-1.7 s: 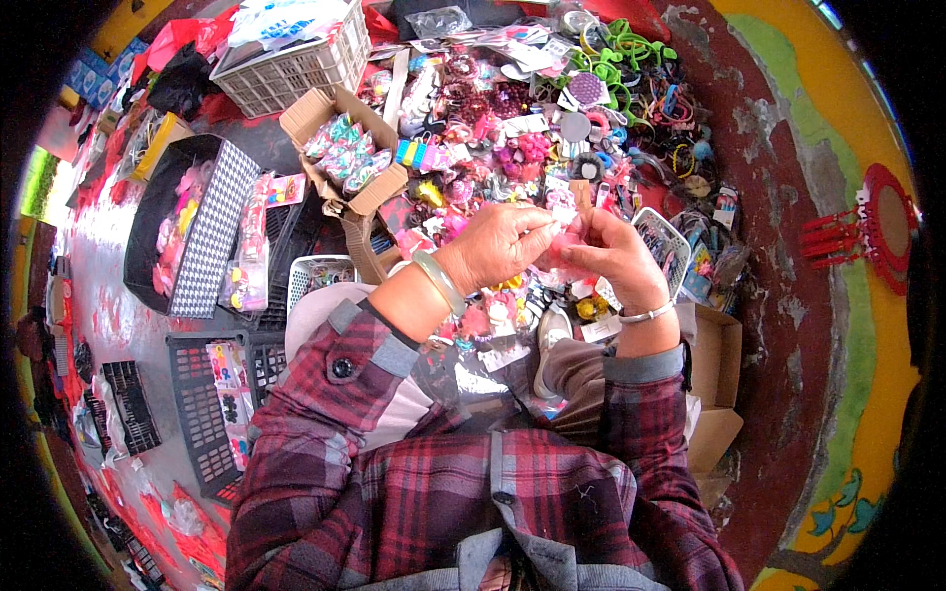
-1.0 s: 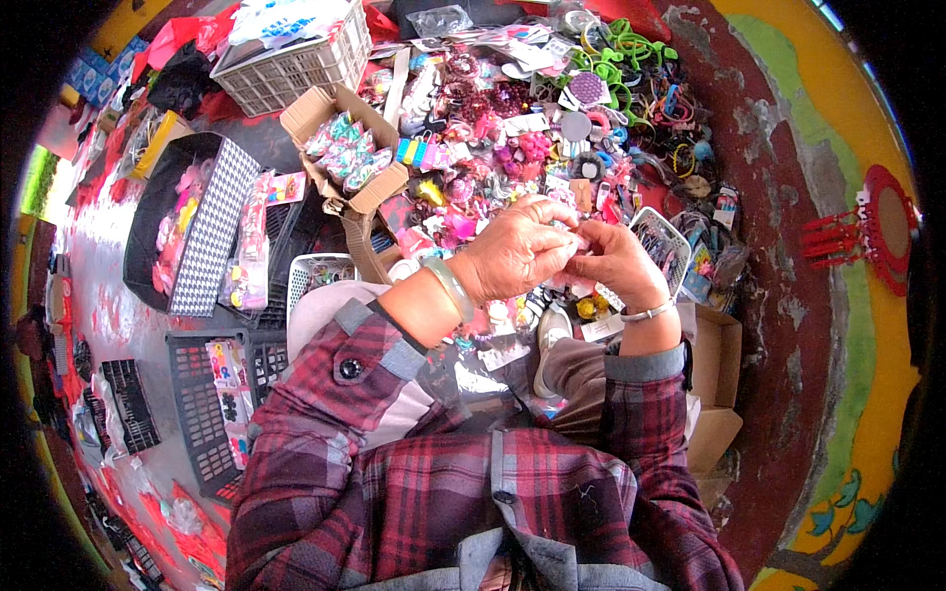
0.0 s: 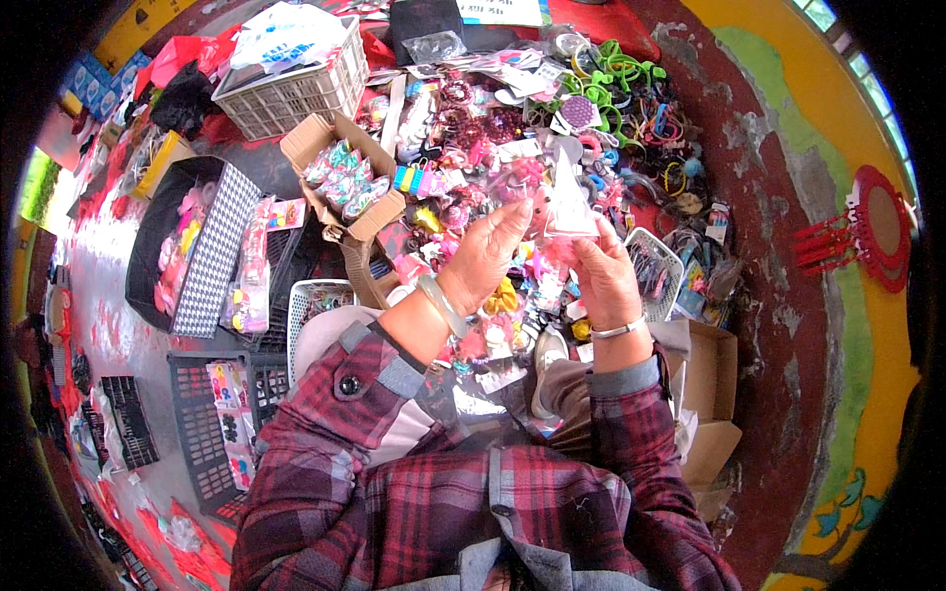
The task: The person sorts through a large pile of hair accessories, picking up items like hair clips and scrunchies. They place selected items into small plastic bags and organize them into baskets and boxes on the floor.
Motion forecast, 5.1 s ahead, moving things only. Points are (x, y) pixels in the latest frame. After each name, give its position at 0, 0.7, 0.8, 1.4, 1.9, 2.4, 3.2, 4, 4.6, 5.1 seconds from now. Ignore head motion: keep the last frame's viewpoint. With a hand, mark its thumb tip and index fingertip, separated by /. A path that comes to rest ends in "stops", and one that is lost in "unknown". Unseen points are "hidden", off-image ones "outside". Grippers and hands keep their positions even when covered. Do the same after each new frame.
pink hair accessory in a clear plastic bag: (563, 211) (550, 216) (551, 219) (557, 218) (566, 223) (564, 210) (562, 214) (562, 217) (525, 218) (517, 217)
left hand: (519, 206)/(544, 204) (520, 206)/(528, 200) (523, 207)/(524, 196) (522, 214)/(502, 193) (547, 253)/(544, 252) (548, 263)/(548, 262) (544, 270)/(540, 266) (523, 204)/(530, 216) (499, 196)/(511, 201) (519, 212)/(527, 196)
right hand: (578, 236)/(573, 207) (569, 233)/(561, 215) (569, 233)/(561, 213) (574, 234)/(568, 211) (579, 232)/(578, 211) (565, 238)/(567, 213) (559, 240)/(593, 191) (563, 232)/(572, 208) (543, 244)/(544, 232) (548, 232)/(544, 217)

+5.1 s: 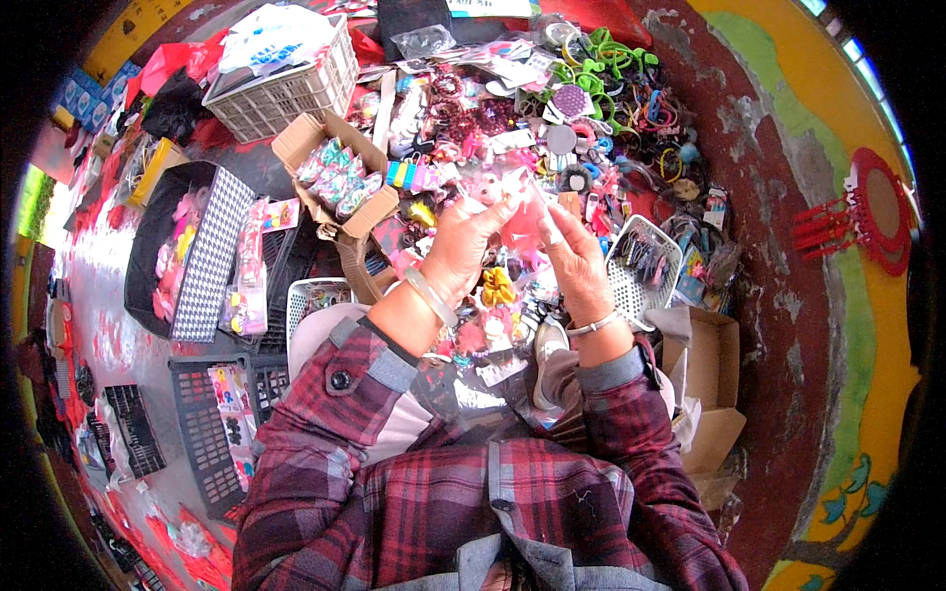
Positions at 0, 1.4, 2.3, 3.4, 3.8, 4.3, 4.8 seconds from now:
pink hair accessory in a clear plastic bag: (510, 207) (527, 210) (535, 213) (550, 232) (551, 237) stops
left hand: (511, 202)/(519, 185) (515, 205)/(518, 203) (518, 204)/(522, 183) (525, 238)/(529, 238) (524, 240)/(526, 238) (528, 241)/(531, 242) (524, 236)/(536, 231)
right hand: (541, 221)/(537, 206) (550, 217)/(545, 198) (550, 223)/(552, 211) (561, 244)/(561, 229) stops

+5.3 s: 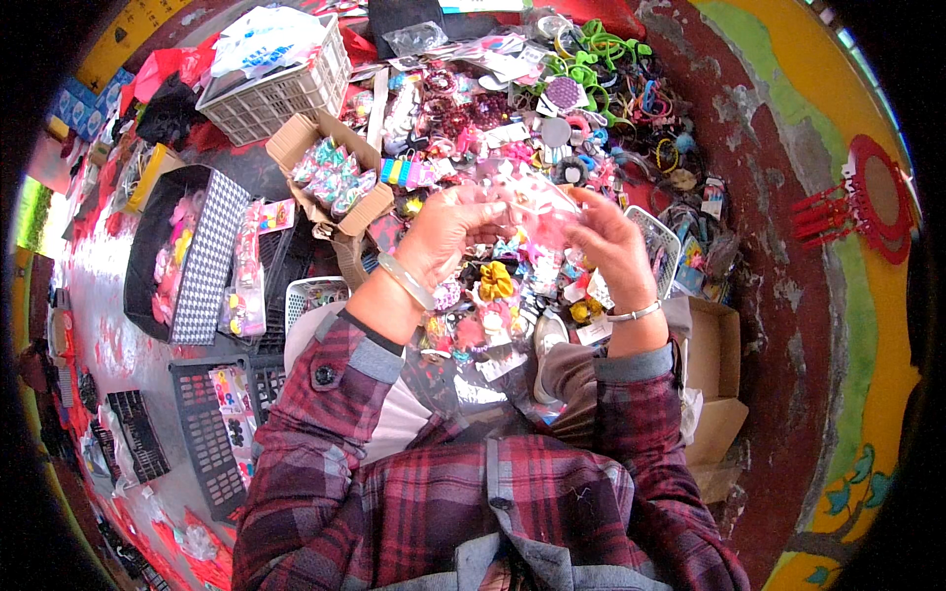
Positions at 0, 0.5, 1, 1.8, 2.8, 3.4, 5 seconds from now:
pink hair accessory in a clear plastic bag: (532, 207) (532, 179) (544, 198) (531, 264) (528, 228) (524, 228) (510, 234)
left hand: (498, 206)/(509, 202) (487, 192)/(496, 177) (508, 211)/(514, 196) (522, 293)/(545, 247) (513, 220)/(524, 213) (490, 188)/(509, 190) (475, 193)/(493, 195)
right hand: (566, 230)/(571, 201) (589, 211)/(583, 191) (580, 219)/(584, 198) (553, 262)/(555, 255) (553, 226)/(544, 220) (569, 206)/(567, 194) (650, 206)/(644, 196)

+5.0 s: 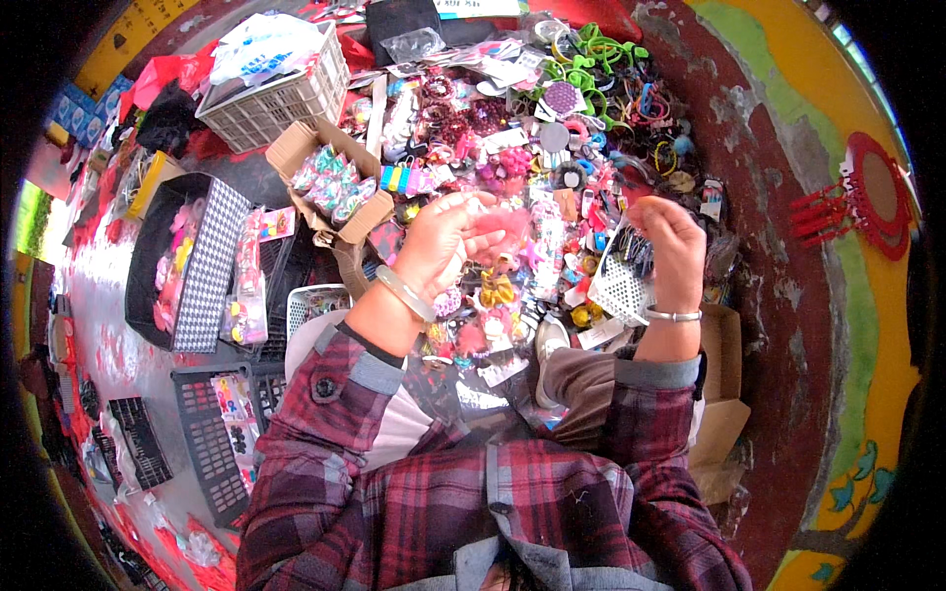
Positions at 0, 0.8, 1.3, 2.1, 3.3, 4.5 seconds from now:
pink hair accessory in a clear plastic bag: (510, 241) (518, 238) (526, 247) (533, 252) (527, 254) (475, 189)
left hand: (474, 200)/(492, 202) (478, 199)/(500, 198) (493, 207)/(516, 206) (503, 219)/(518, 206) (514, 237)/(520, 219) (433, 181)/(431, 176)
right hand: (649, 210)/(643, 200) (621, 212)/(625, 189) (563, 224)/(557, 217) (576, 224)/(565, 207) (555, 235)/(556, 210) (545, 220)/(529, 209)

